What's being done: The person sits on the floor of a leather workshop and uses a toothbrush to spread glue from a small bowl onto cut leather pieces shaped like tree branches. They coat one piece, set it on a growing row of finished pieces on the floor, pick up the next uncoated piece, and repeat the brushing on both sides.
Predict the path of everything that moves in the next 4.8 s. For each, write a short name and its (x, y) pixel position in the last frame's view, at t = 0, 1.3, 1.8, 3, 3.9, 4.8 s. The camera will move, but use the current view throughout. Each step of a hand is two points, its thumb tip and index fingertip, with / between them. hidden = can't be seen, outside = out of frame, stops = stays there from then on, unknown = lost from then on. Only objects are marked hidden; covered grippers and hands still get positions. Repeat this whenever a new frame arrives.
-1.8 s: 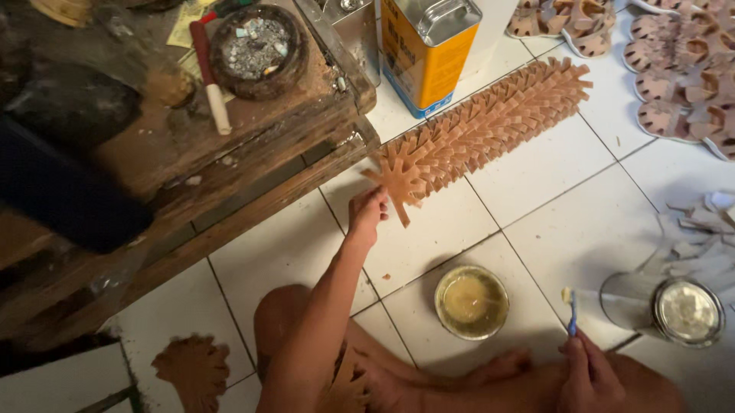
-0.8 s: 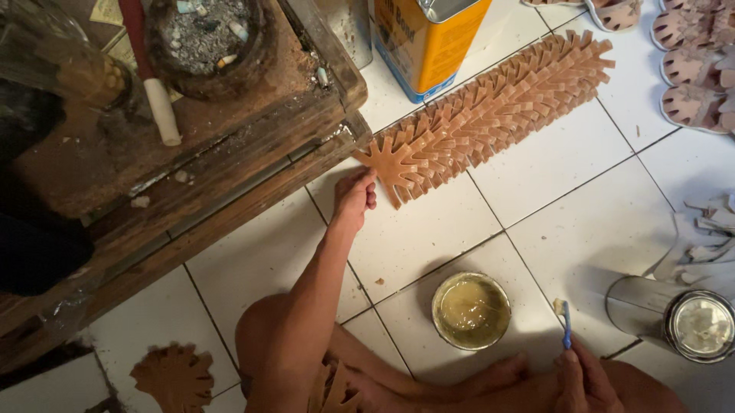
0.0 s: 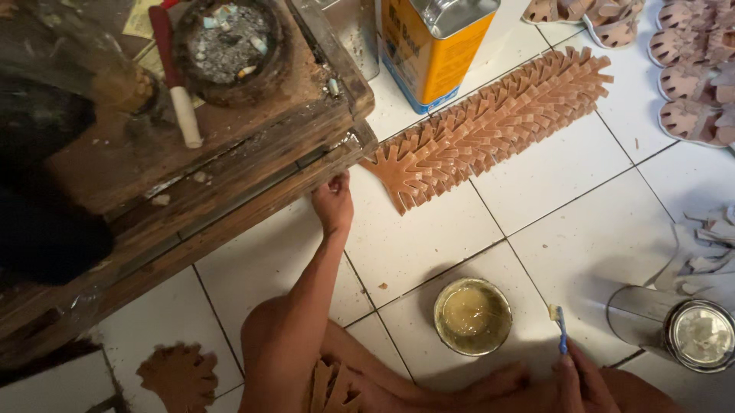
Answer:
blue toothbrush: (562, 335) hidden hidden (480, 406) outside outside
brown branch-shaped leather piece: (335, 390) (335, 390) (307, 379) outside outside outside
left hand: (347, 168)/(344, 179) outside outside outside outside outside
right hand: (568, 361)/(571, 343) (564, 370)/(558, 349) outside/(644, 392) outside outside outside

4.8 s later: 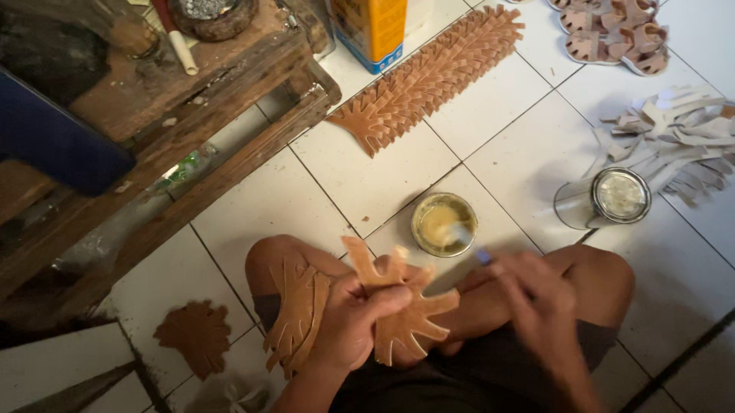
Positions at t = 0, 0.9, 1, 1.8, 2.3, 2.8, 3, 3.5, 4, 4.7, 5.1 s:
blue toothbrush: (479, 252) (486, 274) (471, 277) (472, 262) (469, 245) (463, 268) (479, 262) (490, 256) (466, 244) (512, 244) (552, 230)
brown branch-shaped leather piece: (399, 307) (383, 284) (389, 286) (373, 262) (381, 262) (375, 251) (372, 250) (381, 248) (361, 229) (375, 221) (364, 184)
left hand: (400, 292)/(409, 273) (403, 278)/(399, 257) (405, 283)/(399, 256) (401, 265)/(402, 242) (402, 265)/(399, 241) (399, 256)/(381, 215) (395, 254)/(379, 214) (407, 256)/(410, 235) (389, 234)/(396, 217) (403, 237)/(407, 222) (361, 193)/(366, 194)
right hand: (503, 274)/(499, 259) (504, 291)/(494, 270) (491, 295)/(483, 274) (488, 284)/(482, 259) (490, 272)/(485, 253) (480, 292)/(474, 269) (490, 285)/(486, 261) (468, 269)/(465, 266) (483, 272)/(482, 251) (523, 243)/(507, 242) (558, 240)/(549, 232)

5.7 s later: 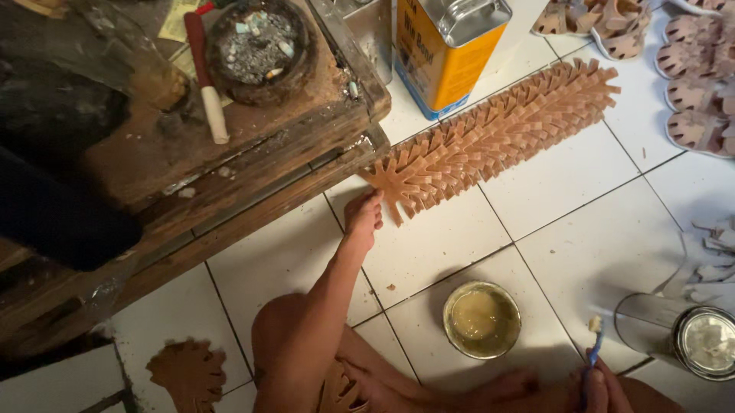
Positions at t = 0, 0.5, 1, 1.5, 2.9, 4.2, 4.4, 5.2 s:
blue toothbrush: (595, 349) (587, 351) (582, 346) (575, 339) (566, 325) (559, 300) (554, 302) (510, 317)
left hand: (385, 184)/(378, 196) (386, 189)/(383, 196) (368, 182)/(368, 190) (341, 206)/(331, 192) (290, 189)/(266, 175) (220, 411)/(218, 389) (246, 407)/(249, 402) (280, 399)/(268, 379)
right hand: (599, 366)/(593, 345) (583, 370)/(582, 354) (582, 366)/(582, 351) (574, 344)/(575, 323) (560, 329)/(560, 312) (551, 309)/(547, 303) (550, 314)/(548, 307) (521, 333)/(513, 316)

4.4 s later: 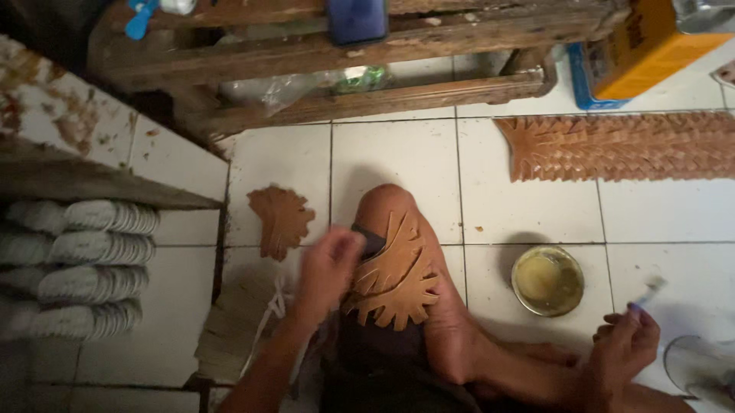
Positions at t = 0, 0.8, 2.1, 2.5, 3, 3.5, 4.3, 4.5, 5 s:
blue toothbrush: (639, 303) (582, 302) (574, 309) outside (623, 359) (653, 345) (608, 341) (641, 367) (625, 376)
brown branch-shaped leather piece: (394, 287) (394, 287) (424, 259) (481, 329) (494, 349) (500, 351) (488, 347) (490, 320) (488, 321)
left hand: (360, 241)/(357, 242) (376, 255)/(370, 237) (427, 243)/(432, 239) (525, 317)/(532, 306) (562, 347)/(579, 326) (562, 354)/(581, 326) (546, 345)/(562, 328) (546, 344)/(555, 321) (552, 341)/(563, 329)
right hand: (630, 310)/(627, 306) (589, 317)/(584, 303) (575, 322)/(577, 316) outside (633, 386)/(647, 364) (658, 383)/(663, 360) (620, 380)/(625, 361) (646, 401)/(650, 378) (634, 400)/(638, 373)

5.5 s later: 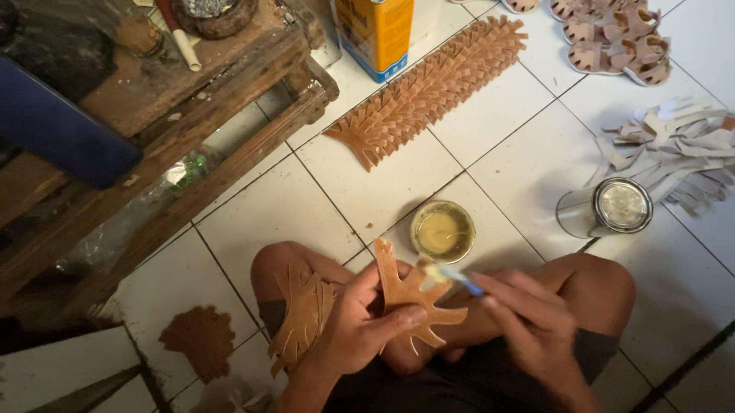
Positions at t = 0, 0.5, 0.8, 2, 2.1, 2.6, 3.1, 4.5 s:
blue toothbrush: (466, 283) (494, 271) (473, 281) (472, 251) (461, 253) (464, 269) (478, 253) (505, 250)
brown branch-shaped leather piece: (411, 302) (389, 291) (387, 283) (386, 271) (372, 265) (379, 268) (373, 263) (350, 245)
left hand: (418, 313)/(415, 276) (403, 293)/(402, 272) (400, 282)/(393, 255) (406, 275)/(403, 246) (390, 261)/(389, 237) (400, 270)/(396, 241) (405, 269)/(401, 244) (388, 252)/(390, 242)
right hand: (493, 301)/(485, 278) (511, 291)/(504, 266) (490, 303)/(482, 279) (466, 282)/(464, 257) (477, 283)/(467, 260) (484, 291)/(477, 271) (485, 284)/(477, 261) (512, 269)/(501, 249)

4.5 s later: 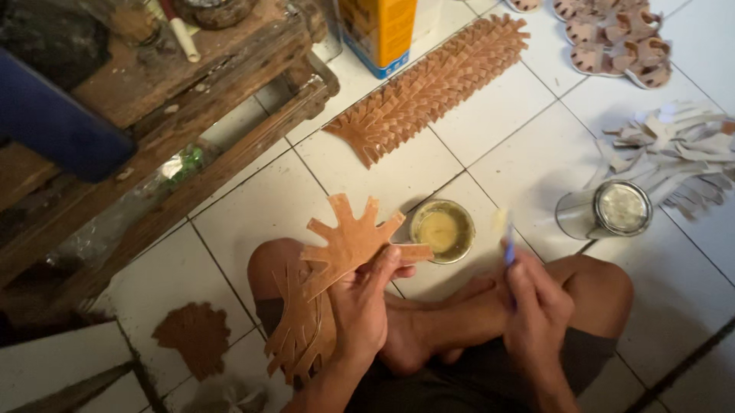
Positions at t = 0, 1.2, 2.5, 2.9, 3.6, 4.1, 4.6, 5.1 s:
blue toothbrush: (508, 250) (525, 235) (492, 244) (458, 234) (671, 231) (500, 240) (449, 299) (454, 292)
brown branch-shaped leather piece: (354, 244) (325, 198) (350, 141) (345, 137) stops
brown branch-shaped leather piece: (301, 321) (301, 321) (301, 321) (301, 321) (309, 312) (307, 316) (394, 357) (404, 361)
left hand: (391, 251)/(393, 242) (334, 213)/(340, 211) (339, 148)/(344, 152) (327, 212)/(328, 203) (340, 336)/(323, 299) (341, 334)/(333, 307) (382, 336)/(384, 315) (399, 334)/(405, 303)
right hand: (515, 270)/(504, 249) (531, 251)/(526, 243) (497, 261)/(499, 245) (474, 250)/(468, 237) (583, 264)/(578, 246) (520, 266)/(512, 250) (471, 319)/(459, 296) (479, 316)/(469, 292)

